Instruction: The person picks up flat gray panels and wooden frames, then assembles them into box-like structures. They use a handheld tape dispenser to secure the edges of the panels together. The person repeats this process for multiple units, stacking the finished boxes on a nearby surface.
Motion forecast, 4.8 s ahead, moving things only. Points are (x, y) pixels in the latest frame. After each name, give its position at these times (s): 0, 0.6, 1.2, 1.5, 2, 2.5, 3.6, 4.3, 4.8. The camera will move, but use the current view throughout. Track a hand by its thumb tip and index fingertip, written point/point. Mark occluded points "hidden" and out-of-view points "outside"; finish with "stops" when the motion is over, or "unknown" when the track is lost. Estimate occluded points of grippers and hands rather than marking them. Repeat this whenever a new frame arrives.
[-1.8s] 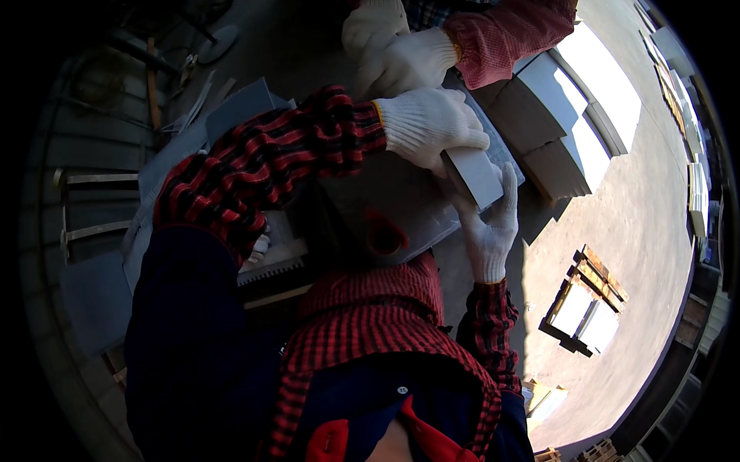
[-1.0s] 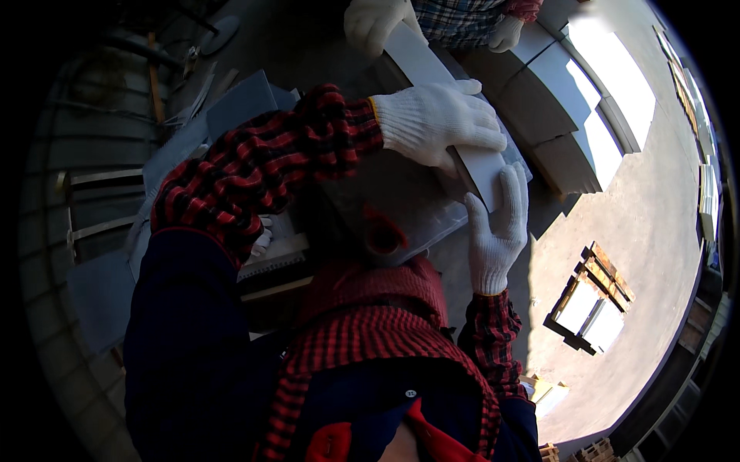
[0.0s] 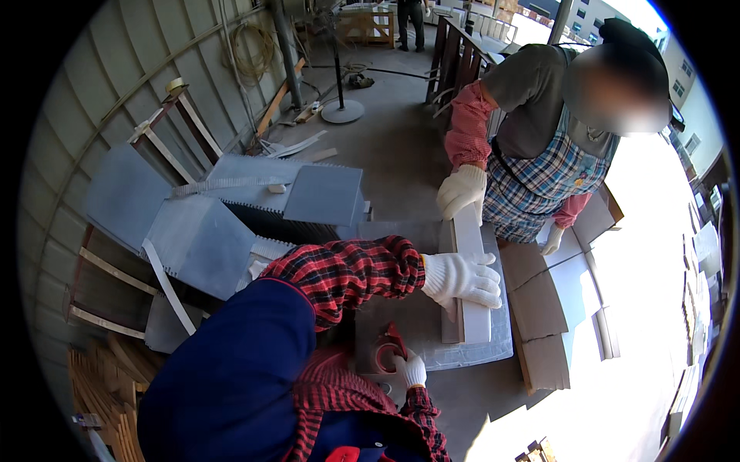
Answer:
red tape dispenser: (390, 350) (485, 345) (476, 269) (472, 271) (481, 273) (477, 270) (465, 219) (466, 229) (484, 330)
left hand: (453, 318)/(495, 309) (459, 323)/(475, 322) (475, 245)/(484, 278) (493, 249)/(506, 273) (489, 252)/(503, 278) (493, 262)/(501, 277) (459, 231)/(458, 232) (403, 252)/(413, 251) (465, 248)/(499, 243)
right hand: (396, 356)/(400, 348) (501, 381)/(515, 367) (509, 313)/(525, 292) (505, 323)/(521, 296) (508, 325)/(526, 300) (495, 329)/(522, 309) (488, 271)/(495, 240) (481, 272)/(493, 239) (488, 385)/(503, 348)

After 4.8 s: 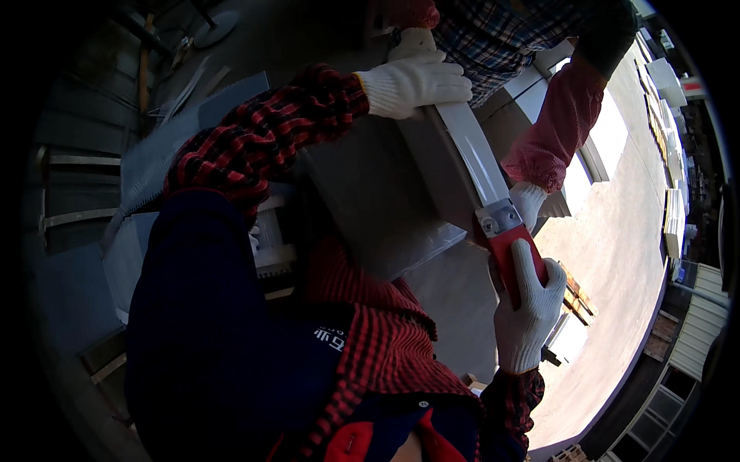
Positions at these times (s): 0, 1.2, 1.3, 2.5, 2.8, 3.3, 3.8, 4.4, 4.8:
flat white cardboard box: (453, 156) (465, 171) (462, 172) (459, 139) (464, 138) (474, 134) (455, 140) (472, 133) (527, 178)
red tape dispenser: (509, 248) (501, 266) (499, 264) (405, 237) (389, 233) stops
left hand: (425, 115)/(468, 99) (496, 232)/(517, 199) (493, 228)/(514, 201) (496, 217)/(516, 212) (507, 224)/(524, 220) (418, 194)/(401, 187) (413, 176)/(398, 186) (431, 147)/(411, 158) (491, 206)/(480, 212)
right hand: (515, 279)/(525, 243) (503, 278)/(504, 253) (501, 275)/(503, 252) (537, 189)/(540, 169) (487, 169)/(515, 122) (518, 147)/(521, 122) (500, 141)/(493, 137) (508, 154)/(499, 151) (556, 191)/(548, 187)

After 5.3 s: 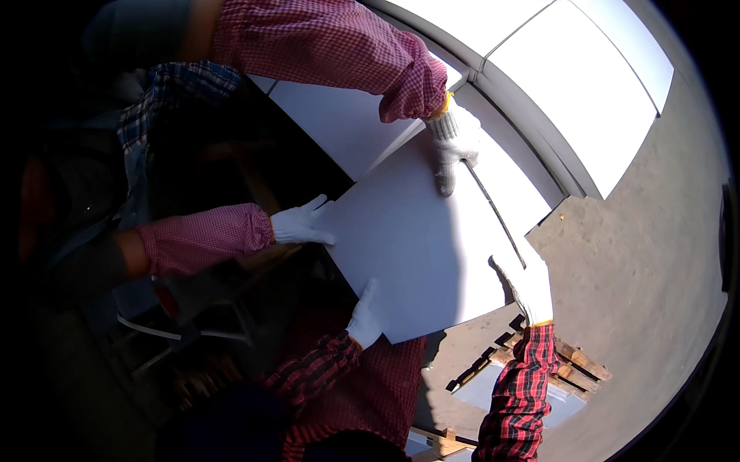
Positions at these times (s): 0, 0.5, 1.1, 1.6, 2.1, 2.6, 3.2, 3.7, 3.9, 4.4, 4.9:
flat white cardboard box: (425, 240) (439, 210) (463, 178) (468, 182) stops
left hand: (368, 278)/(390, 278) (371, 245)/(390, 243) (391, 212)/(405, 209) (406, 246)/(402, 238) (373, 325)/(375, 298) (253, 346)/(256, 341) (277, 371)/(286, 368) (278, 371)/(285, 365) (277, 398)/(284, 390) (239, 390)/(246, 384) (221, 388)/(227, 384)
right hand: (494, 255)/(502, 240) (513, 301)/(511, 294) (479, 292)/(461, 267) (450, 308)/(440, 302) (447, 340)/(448, 344) (286, 334)/(292, 323) (250, 289)/(250, 284) (240, 315)/(251, 310) (259, 328)/(269, 321) (248, 334)/(254, 331) (196, 347)/(201, 338)

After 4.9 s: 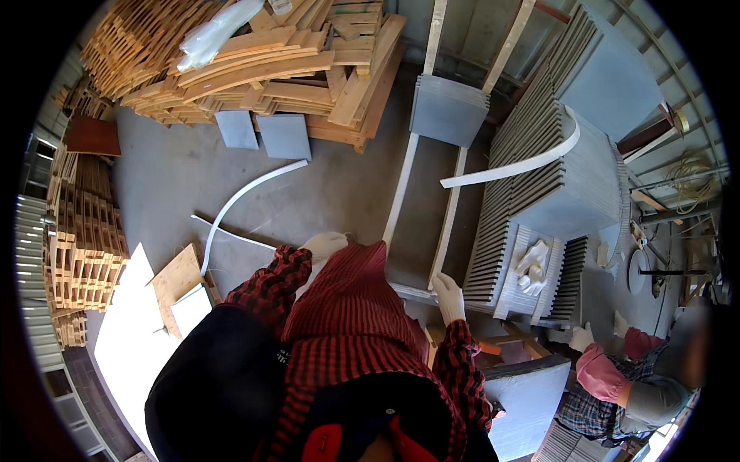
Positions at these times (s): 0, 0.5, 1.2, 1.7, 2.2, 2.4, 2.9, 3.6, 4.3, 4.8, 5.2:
red tape dispenser: (496, 411) (496, 411) (496, 411) (496, 411) (496, 411) (496, 411) (496, 411) (496, 411) (496, 411) (496, 400) (546, 378)
square gray panel: (446, 115) (446, 115) (446, 115) (449, 123) (438, 134) (441, 140) (400, 239) (370, 388) (431, 340) (433, 339) (465, 364)
left hand: (346, 243)/(346, 243) (418, 121)/(417, 116) (446, 100)/(450, 88) (447, 100)/(450, 87) (445, 101)/(449, 87) (446, 100)/(451, 87) (395, 163)/(394, 170) (386, 332)/(384, 329) (434, 298)/(425, 300) (446, 304)/(434, 309) (477, 335)/(461, 334)
right hand: (434, 280)/(438, 275) (434, 184)/(439, 189) (485, 111)/(489, 120) (474, 129)/(484, 129) (464, 141)/(462, 139) (451, 145)/(451, 145) (399, 254)/(402, 261) (350, 421)/(348, 418) (433, 384)/(436, 385) (489, 404)/(485, 407) (543, 384)/(545, 389)

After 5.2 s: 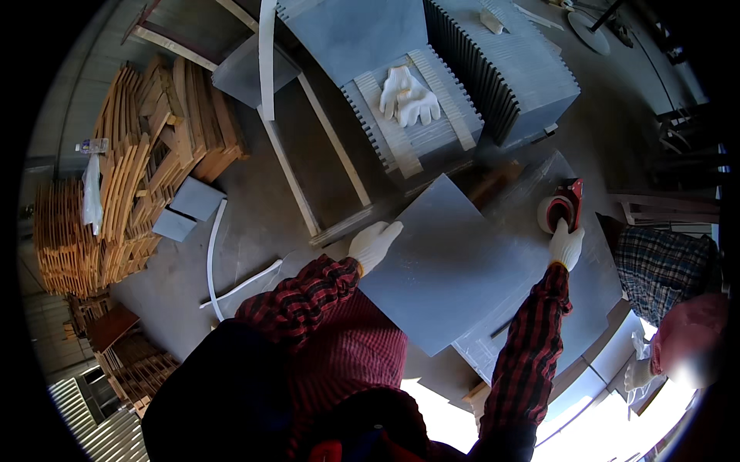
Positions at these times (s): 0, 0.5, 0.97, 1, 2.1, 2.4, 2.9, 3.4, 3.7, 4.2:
square gray panel: (437, 263) (456, 267) (451, 274) (452, 278) (456, 275) (454, 268) (454, 272) (447, 263) (457, 264) (460, 270)
loose white work glove: (419, 107) (417, 107) (469, 209) (473, 234) (477, 214) (409, 281) (435, 257) (531, 290) (473, 349) (401, 275)
left hand: (397, 223)/(392, 235) (401, 262)/(408, 251) (394, 251)/(402, 255) (392, 251)/(400, 255) (364, 241)/(386, 250) (347, 234)/(375, 241) (374, 257)/(383, 242) (368, 239)/(383, 241) (371, 237)/(378, 247) (378, 231)/(378, 239)
right hand: (565, 220)/(577, 224) (402, 125)/(447, 108) (459, 230)/(474, 222) (456, 256)/(475, 247) (421, 188)/(446, 175) (355, 296)/(370, 271) (379, 271)/(399, 249) (492, 275)/(516, 263) (435, 332)/(457, 325) (354, 290)/(356, 268)

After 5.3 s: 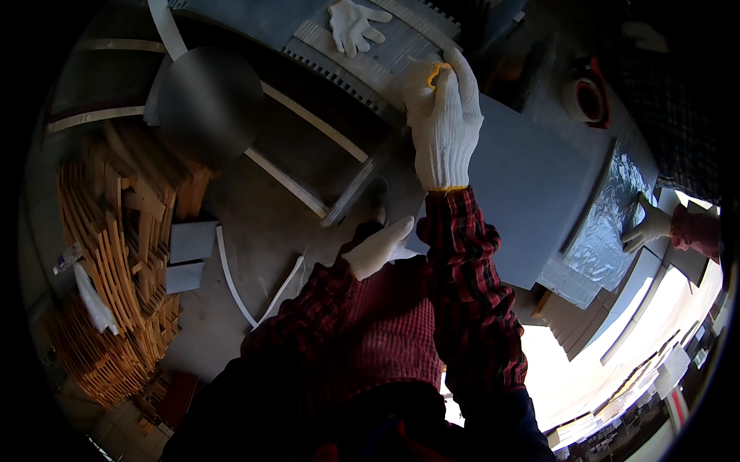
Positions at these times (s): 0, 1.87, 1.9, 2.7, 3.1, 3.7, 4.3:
square gray panel: (503, 191) (508, 308) (514, 318) (616, 258) (613, 225) (614, 217) (605, 213)
loose white work glove: (425, 87) (371, 44) stops
left hand: (395, 235)/(412, 223) (404, 165)/(434, 165) (413, 157)/(446, 160) (611, 220)/(604, 198) (601, 189)/(580, 173) (585, 223)/(569, 194) (583, 246)/(563, 213)
right hand: (438, 75)/(446, 61) (604, 360)/(615, 340) (609, 367)/(626, 355) (637, 294)/(628, 284) (635, 262)/(628, 253) (633, 255)/(628, 249) (623, 255)/(617, 252)

